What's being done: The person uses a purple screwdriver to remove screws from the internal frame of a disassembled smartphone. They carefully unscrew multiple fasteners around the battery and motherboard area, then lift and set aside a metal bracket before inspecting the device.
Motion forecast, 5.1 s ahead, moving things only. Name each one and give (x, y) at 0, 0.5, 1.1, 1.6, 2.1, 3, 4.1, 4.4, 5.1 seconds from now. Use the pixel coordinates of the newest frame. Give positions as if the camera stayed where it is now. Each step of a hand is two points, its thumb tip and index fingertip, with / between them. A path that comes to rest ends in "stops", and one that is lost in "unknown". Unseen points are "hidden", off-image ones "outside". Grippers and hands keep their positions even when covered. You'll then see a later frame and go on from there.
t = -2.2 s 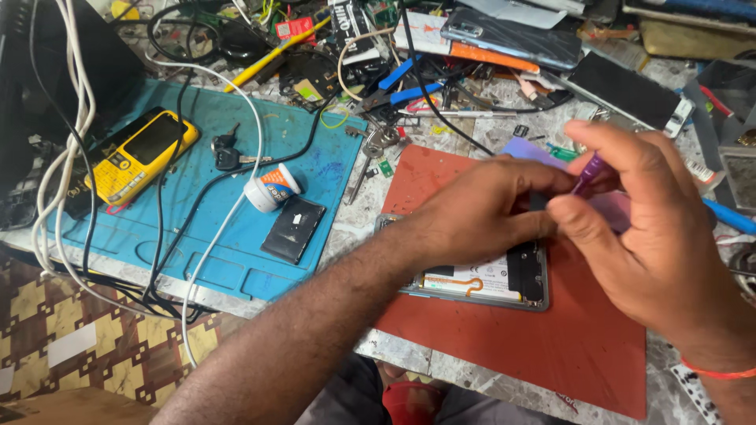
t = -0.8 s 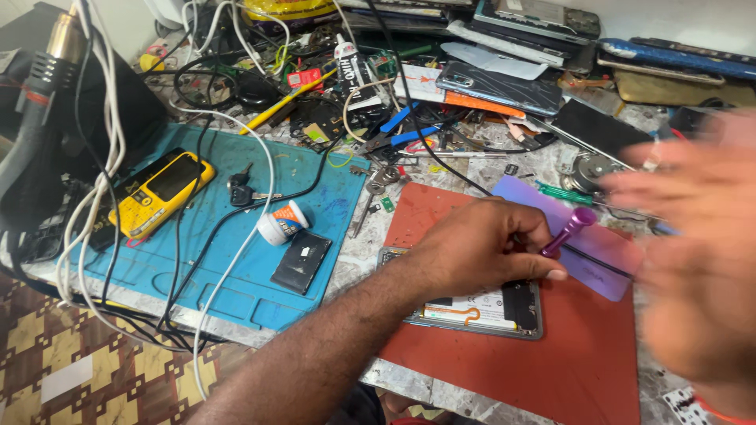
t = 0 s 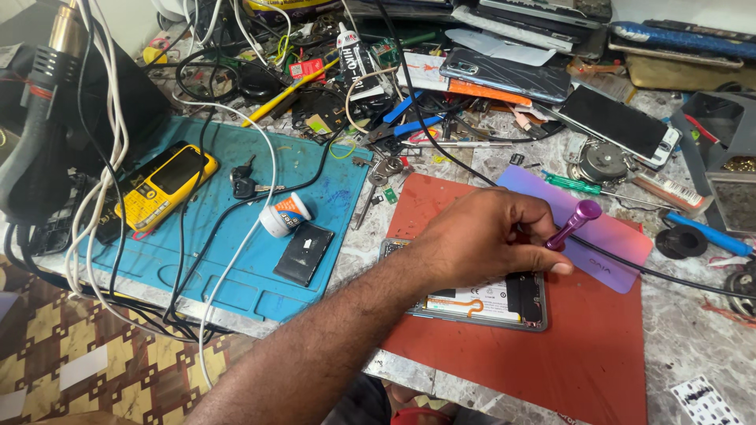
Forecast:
purple screwdriver: (572, 224) (572, 233) (582, 225) (578, 224) (570, 224) (572, 216) (635, 214) (581, 235) (557, 245)
left hand: (564, 274)/(535, 261) (561, 277)/(537, 252) (520, 255)/(544, 235) (521, 254)/(537, 244) (531, 264)/(529, 249) (527, 251)/(534, 245) (537, 253)/(537, 246) (486, 230)/(499, 225) (526, 265)/(547, 254)
right hand: (656, 250)/(720, 179) (571, 255)/(607, 187) (573, 223)/(565, 167) (563, 235)/(555, 173) (559, 237)/(557, 175) (567, 235)/(565, 164) (611, 230)/(680, 152) (563, 253)/(585, 177) (554, 265)/(552, 201)

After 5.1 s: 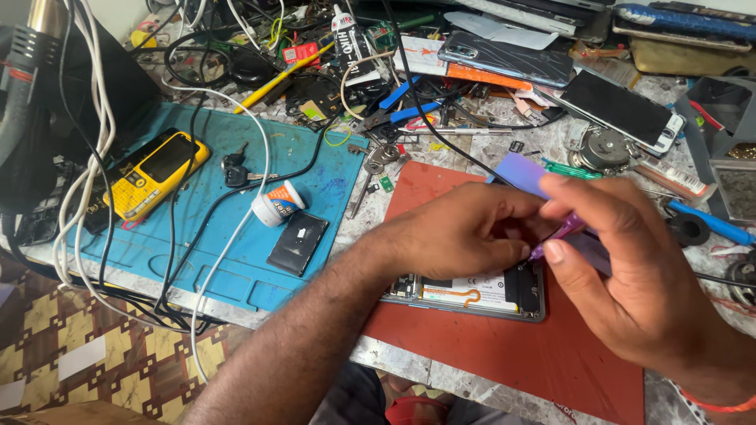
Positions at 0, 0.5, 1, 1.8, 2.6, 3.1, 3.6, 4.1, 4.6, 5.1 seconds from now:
purple screwdriver: (558, 234) (556, 227) (557, 226) (557, 228) (562, 233) (559, 233) (555, 233) (553, 236) (559, 232) (571, 222)
left hand: (525, 254)/(547, 244) (544, 278)/(518, 254) (507, 264)/(525, 237) (506, 262)/(523, 237) (506, 263)/(521, 242) (503, 264)/(520, 243) (503, 264)/(520, 248) (519, 277)/(520, 260) (533, 280)/(519, 257) (544, 278)/(521, 254)
right hand: (554, 254)/(553, 189) (546, 253)/(538, 183) (542, 246)/(546, 176) (553, 256)/(549, 186) (554, 256)/(545, 188) (548, 252)/(540, 179) (550, 255)/(544, 188) (533, 260)/(532, 197) (524, 253)/(534, 178) (531, 251)/(543, 161)

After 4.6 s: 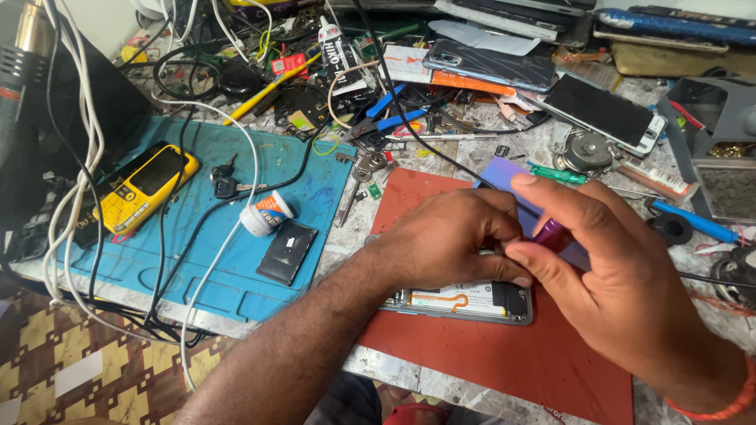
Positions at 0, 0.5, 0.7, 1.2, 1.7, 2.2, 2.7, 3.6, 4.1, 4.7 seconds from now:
purple screwdriver: (547, 235) (558, 225) (559, 225) (555, 225) (541, 222) (541, 223) (548, 222) (543, 223) (563, 228) (558, 226)
left hand: (523, 284)/(509, 261) (533, 281)/(510, 258) (537, 288)/(515, 260) (526, 276)/(507, 259) (529, 276)/(511, 262) (532, 277)/(521, 261) (533, 273)/(522, 261) (522, 269)/(523, 255) (534, 284)/(509, 255) (536, 282)/(500, 248)
right hand: (513, 257)/(520, 183) (519, 255)/(527, 166) (541, 251)/(544, 183) (528, 241)/(537, 174) (520, 251)/(514, 182) (538, 238)/(534, 183) (536, 237)/(531, 187) (534, 242)/(521, 177) (531, 242)/(546, 173) (524, 244)/(533, 176)

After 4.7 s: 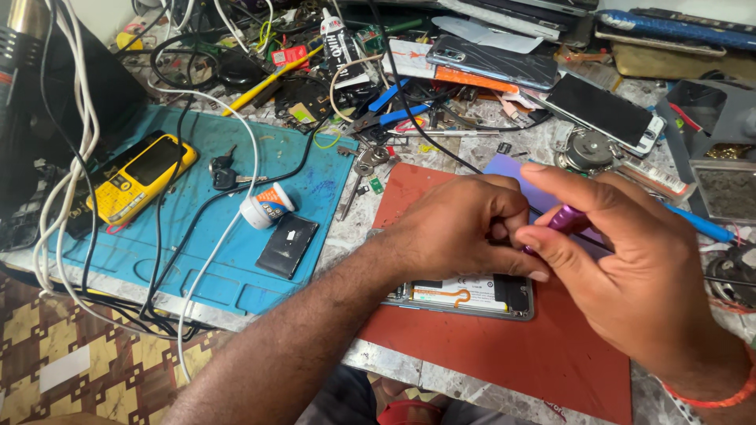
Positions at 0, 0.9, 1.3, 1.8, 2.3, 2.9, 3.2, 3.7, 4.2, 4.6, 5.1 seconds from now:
purple screwdriver: (558, 224) (549, 224) (549, 221) (540, 227) (553, 220) (583, 206) (572, 215) (560, 224) (561, 215) (559, 218) (547, 224)
left hand: (534, 280)/(498, 246) (535, 277)/(528, 250) (529, 274)/(513, 243) (506, 278)/(503, 253) (513, 275)/(501, 252) (483, 228)/(481, 219) (467, 215)/(461, 219) (526, 247)/(545, 227) (544, 264)/(520, 241) (529, 264)/(534, 240) (495, 241)/(504, 229)
right hand: (524, 241)/(535, 173) (536, 237)/(527, 176) (539, 237)/(534, 172) (540, 240)/(533, 178) (544, 246)/(548, 166) (567, 229)/(602, 135) (556, 241)/(573, 152) (536, 246)/(542, 184) (544, 229)/(551, 167) (545, 225)/(557, 178) (548, 246)/(536, 180)

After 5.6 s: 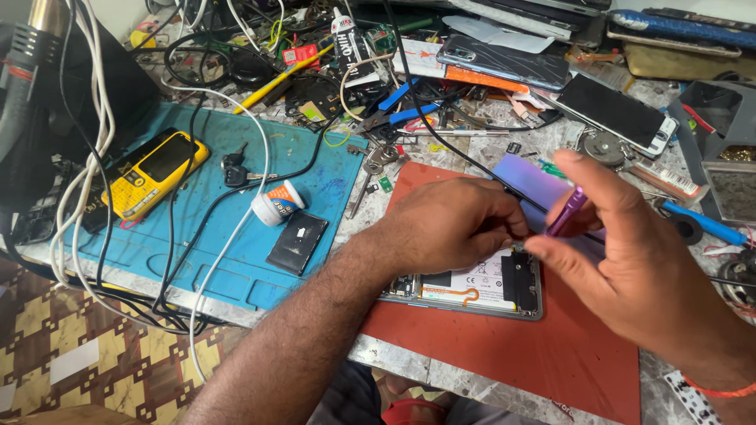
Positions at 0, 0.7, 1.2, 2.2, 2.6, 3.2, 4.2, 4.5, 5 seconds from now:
purple screwdriver: (563, 216) (581, 209) (580, 222) (584, 230) (573, 226) (573, 224) (559, 230) (560, 225) (577, 217)
left hand: (504, 243)/(516, 233) (518, 263)/(519, 245) (483, 227)/(491, 222) (560, 271)/(537, 257) (557, 270)/(559, 246) (543, 267)/(549, 226) (511, 250)/(520, 238) (514, 251)/(520, 240) (513, 262)/(524, 248)
right hand: (541, 250)/(563, 158) (565, 243)/(598, 149) (552, 248)/(573, 163) (550, 245)/(553, 191) (561, 246)/(551, 188) (550, 244)/(550, 186) (559, 257)/(547, 188) (550, 257)/(552, 176) (569, 251)/(579, 163)

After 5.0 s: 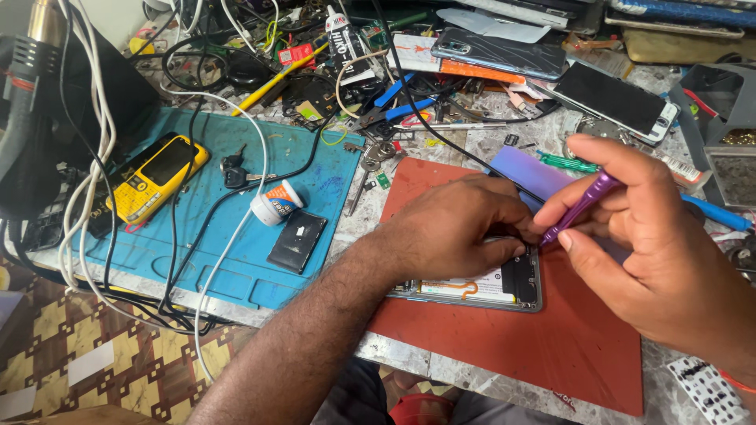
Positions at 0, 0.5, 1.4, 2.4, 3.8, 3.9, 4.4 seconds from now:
purple screwdriver: (579, 208) (587, 211) (560, 239) (562, 239) (558, 252) (564, 247) (549, 238)
left hand: (515, 255)/(526, 241) (505, 234)/(482, 215) (485, 219)/(481, 203) (518, 262)/(524, 237) (552, 304)/(552, 260) (555, 303)/(548, 253) (548, 288)/(533, 254)
right hand: (571, 243)/(579, 153) (559, 246)/(593, 149) (541, 271)/(540, 207) (555, 264)/(549, 195) (554, 269)/(532, 231) (561, 260)/(535, 214) (538, 254)/(514, 214)

